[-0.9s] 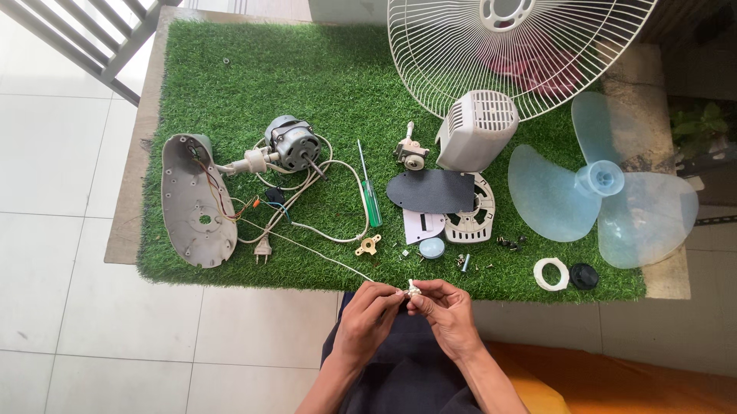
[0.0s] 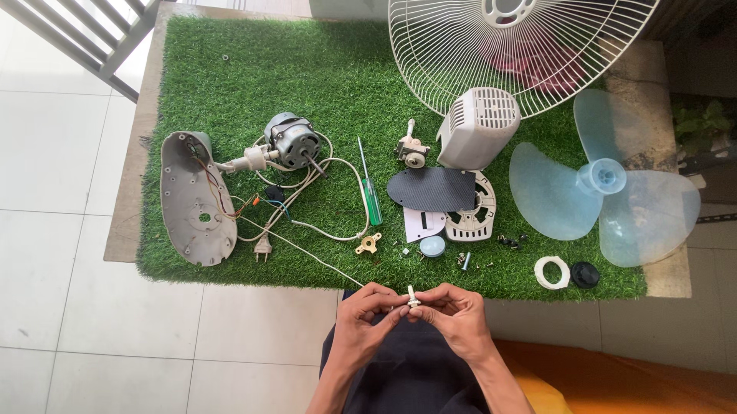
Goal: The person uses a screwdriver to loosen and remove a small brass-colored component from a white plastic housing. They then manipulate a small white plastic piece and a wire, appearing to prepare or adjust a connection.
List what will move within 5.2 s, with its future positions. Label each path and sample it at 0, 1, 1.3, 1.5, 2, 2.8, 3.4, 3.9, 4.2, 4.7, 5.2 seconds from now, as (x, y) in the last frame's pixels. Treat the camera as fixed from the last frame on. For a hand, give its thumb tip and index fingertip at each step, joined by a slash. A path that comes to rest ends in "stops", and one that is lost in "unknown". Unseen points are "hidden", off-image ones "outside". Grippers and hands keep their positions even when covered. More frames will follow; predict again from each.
left hand: (402, 311)/(405, 299) (401, 317)/(401, 304) (399, 314)/(396, 297) (397, 312)/(391, 299) (396, 308)/(391, 298) (404, 306)/(404, 287) (407, 300)/(404, 279) (407, 302)/(404, 279) (407, 309)/(404, 288) stops
right hand: (418, 312)/(417, 298) (416, 315)/(415, 305) (417, 314)/(415, 302) (418, 312)/(417, 301) (420, 309)/(419, 299) (422, 304)/(422, 292) (415, 309)/(418, 289) (427, 296)/(427, 287) (439, 288)/(436, 274) (427, 312)/(422, 295) (425, 310)/(425, 295)

